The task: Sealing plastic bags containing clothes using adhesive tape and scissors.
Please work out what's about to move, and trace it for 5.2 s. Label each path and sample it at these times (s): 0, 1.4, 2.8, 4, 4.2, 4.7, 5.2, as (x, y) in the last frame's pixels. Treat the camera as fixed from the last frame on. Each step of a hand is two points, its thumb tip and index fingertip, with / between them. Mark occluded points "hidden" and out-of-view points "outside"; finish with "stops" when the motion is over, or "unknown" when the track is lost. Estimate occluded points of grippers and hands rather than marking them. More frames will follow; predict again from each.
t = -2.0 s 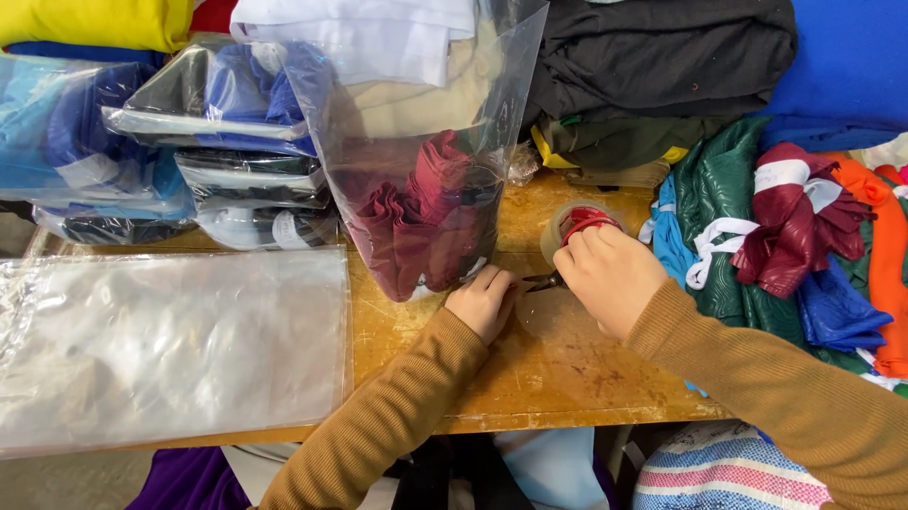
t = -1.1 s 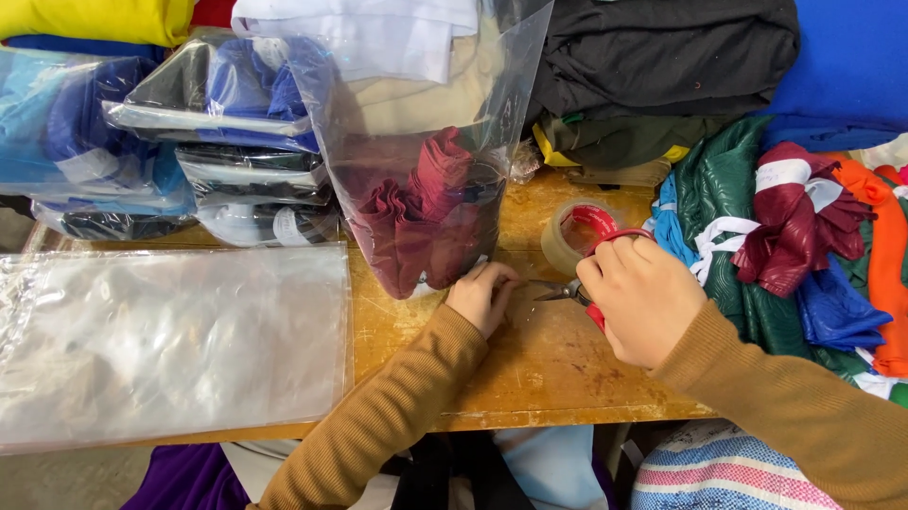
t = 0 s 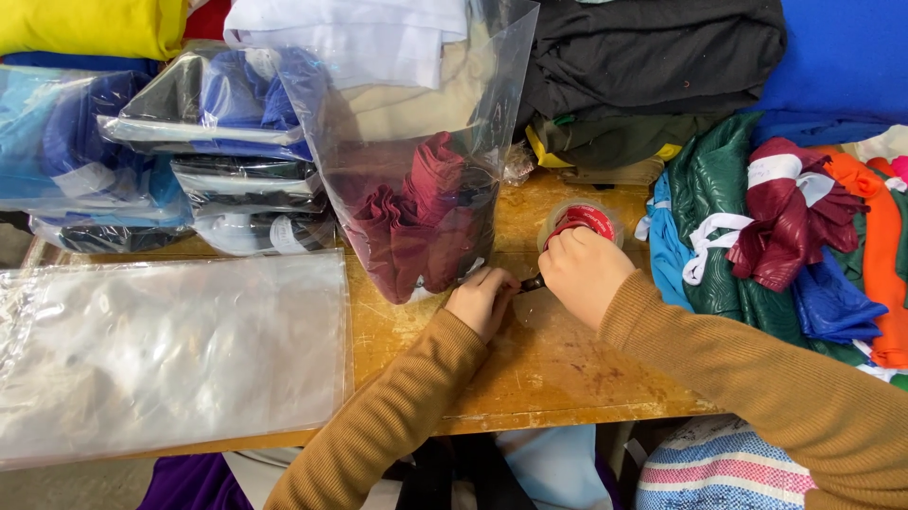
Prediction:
red-handled scissors: (542, 280) (581, 322) stops
left hand: (512, 291)/(514, 286) (534, 303)/(530, 289) (552, 284)/(543, 243) (553, 270)/(552, 263) (553, 268)/(552, 261) (555, 271)/(554, 267) (554, 275)/(553, 266)
right hand: (559, 266)/(558, 261) (566, 319)/(566, 281) (688, 237)/(631, 229) (616, 291)/(580, 256) (611, 296)/(580, 256) (626, 284)/(586, 254) (618, 280)/(582, 254)

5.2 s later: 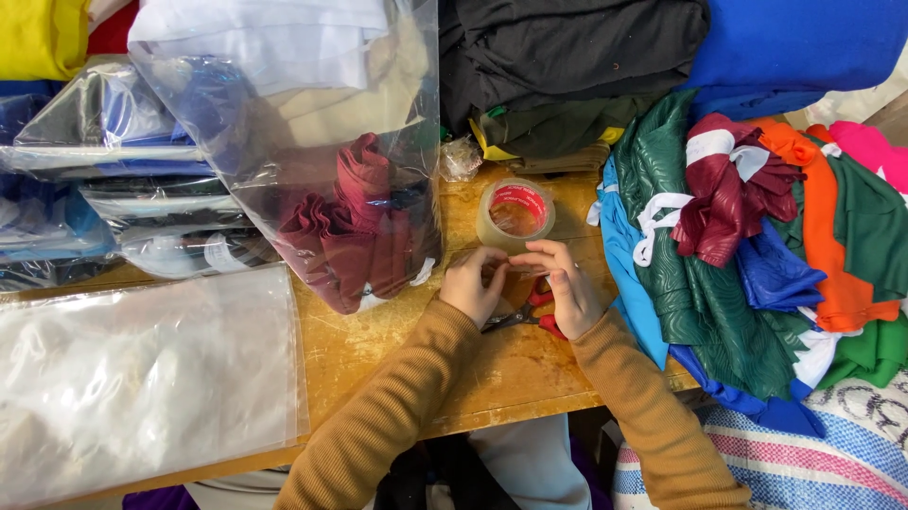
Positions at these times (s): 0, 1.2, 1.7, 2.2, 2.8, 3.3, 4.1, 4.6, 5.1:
roll of clear tape with red core: (515, 215) (515, 215) (517, 214) (519, 213) (515, 222) (520, 224) (538, 236) (528, 237) (525, 231)
left hand: (506, 269)/(504, 260) (504, 262)/(504, 253) (486, 253)/(481, 233) (488, 274)/(479, 225) (488, 273)/(464, 222) (493, 279)/(471, 222) (531, 271)/(486, 209) (530, 272)/(479, 219) (528, 276)/(494, 224)
right hand: (560, 270)/(528, 246) (560, 269)/(535, 245) (602, 247)/(575, 227) (619, 233)/(583, 216) (626, 199)/(584, 184) (639, 187)/(591, 169) (643, 215)/(623, 210) (635, 215)/(615, 203) (539, 237)/(554, 218)

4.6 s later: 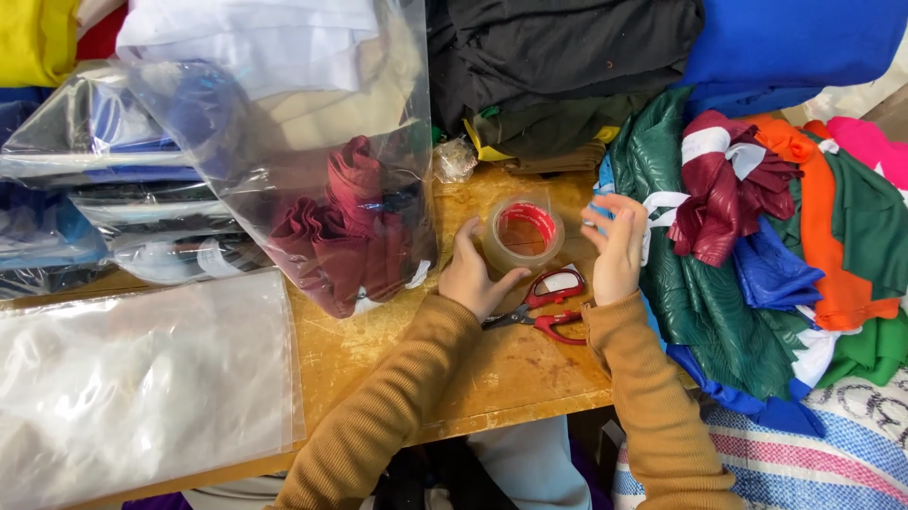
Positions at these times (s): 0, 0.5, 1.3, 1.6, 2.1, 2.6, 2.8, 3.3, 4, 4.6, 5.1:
clear plastic bag of maroon and black clothes: (348, 225) (348, 225) (348, 225) (348, 225) (348, 225) (348, 225) (348, 225) (349, 225) (373, 241) (387, 266) (396, 295)
left hand: (526, 271)/(475, 218) (525, 275)/(490, 223) (527, 270)/(515, 251) (528, 270)/(514, 255) (533, 271)/(518, 253) (447, 276)/(465, 257) (340, 263)/(272, 285) (333, 254)/(266, 229) (364, 295)/(303, 250) (337, 267)/(332, 249) (334, 260)/(336, 251)
right hand: (631, 212)/(611, 200) (534, 236)/(550, 216) (537, 239)/(561, 211) (538, 245)/(567, 211) (601, 214)/(627, 190) (534, 268)/(585, 194) (539, 265)/(584, 192) (452, 260)/(470, 200) (427, 286)/(499, 203) (454, 243)/(434, 203) (457, 235)/(447, 223)

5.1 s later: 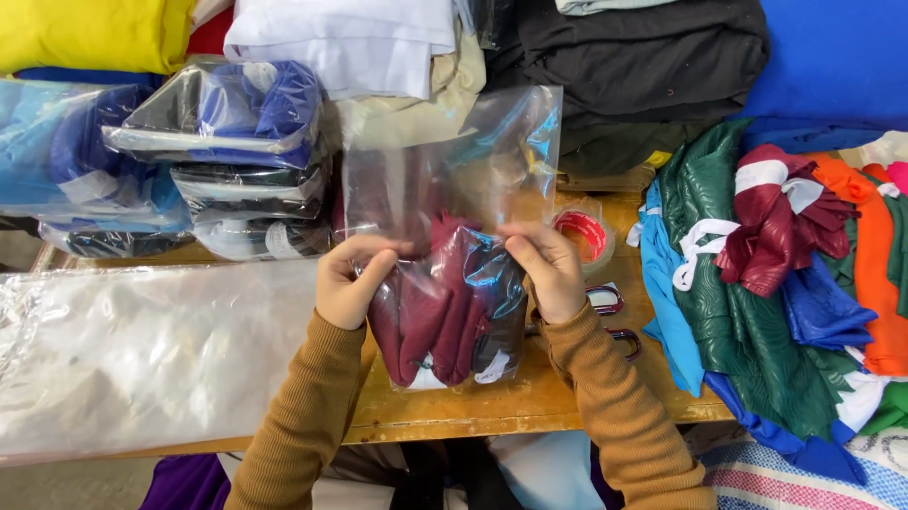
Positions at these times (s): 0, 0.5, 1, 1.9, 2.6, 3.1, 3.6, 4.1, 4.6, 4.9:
clear plastic bag of maroon and black clothes: (447, 290) (448, 292) (441, 270) (414, 251) (493, 308) (487, 318) (488, 320) (484, 318) stops
left hand: (395, 251)/(397, 243) (410, 259)/(402, 250) (397, 251)/(388, 252) (408, 297)/(349, 213) (470, 330)/(471, 336) (495, 362)/(498, 370) (492, 355)/(497, 356) (488, 351)/(493, 352) (483, 349)/(493, 350) (478, 353)/(484, 357)
right hand: (511, 239)/(502, 228) (497, 252)/(500, 243) (504, 239)/(502, 234) (464, 201)/(451, 203) (609, 374)/(586, 324) (540, 360)/(549, 331) (519, 377)/(531, 360) (527, 403)/(529, 406) (543, 401)/(531, 407) (614, 375)/(589, 364)

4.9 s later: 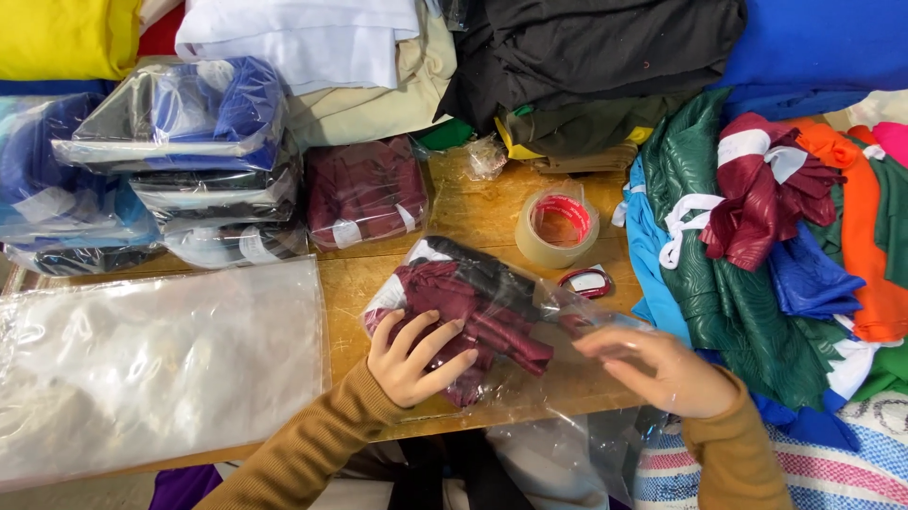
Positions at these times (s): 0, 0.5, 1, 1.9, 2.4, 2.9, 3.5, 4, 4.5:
clear plastic bag of maroon and black clothes: (463, 317) (416, 332) (408, 326) (413, 330) (408, 332) (405, 332) (397, 332) (397, 332) (415, 337)
left hand: (463, 347)/(470, 351) (427, 350)/(455, 345) (416, 413)/(428, 343) (475, 393)/(452, 305) (477, 394)/(452, 306) (475, 396)/(451, 307) (519, 384)/(524, 347) (537, 356)/(547, 314) (420, 315)/(424, 276)
right hand: (603, 360)/(578, 350) (516, 338)/(485, 322) (593, 239)/(592, 210) (571, 227)/(581, 227) (564, 209)/(569, 225) (580, 194)/(567, 202) (617, 271)/(620, 256) (601, 336)/(573, 332) (556, 370)/(533, 375)

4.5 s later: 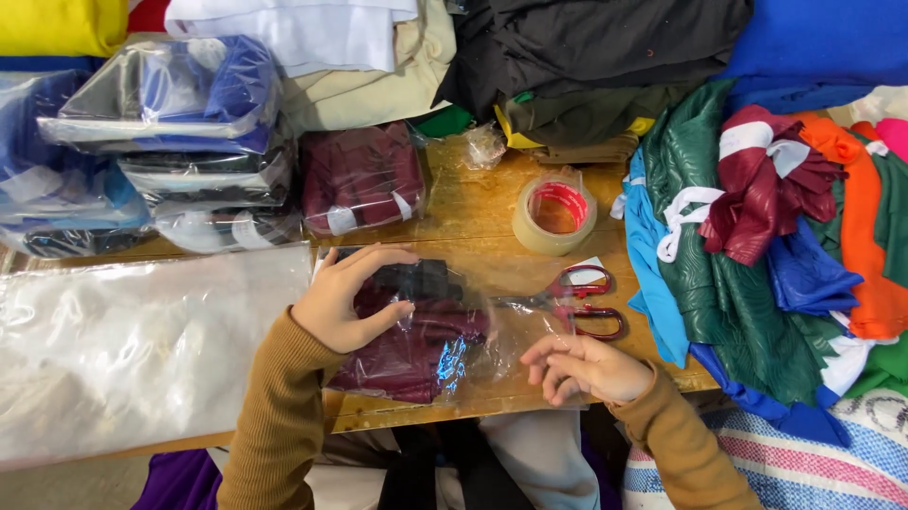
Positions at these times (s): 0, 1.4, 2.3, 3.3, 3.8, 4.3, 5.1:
left hand: (409, 304)/(414, 264) (416, 324)/(417, 279) (416, 325)/(415, 280) (412, 317)/(413, 273) (412, 316)/(413, 271) (397, 362)/(399, 316) (418, 396)/(414, 329)
right hand: (547, 360)/(524, 365) (501, 297)/(513, 298) (485, 335)/(477, 325) (471, 373)/(469, 357) (467, 385)/(465, 369) (459, 395)/(472, 371) (450, 402)/(469, 381)

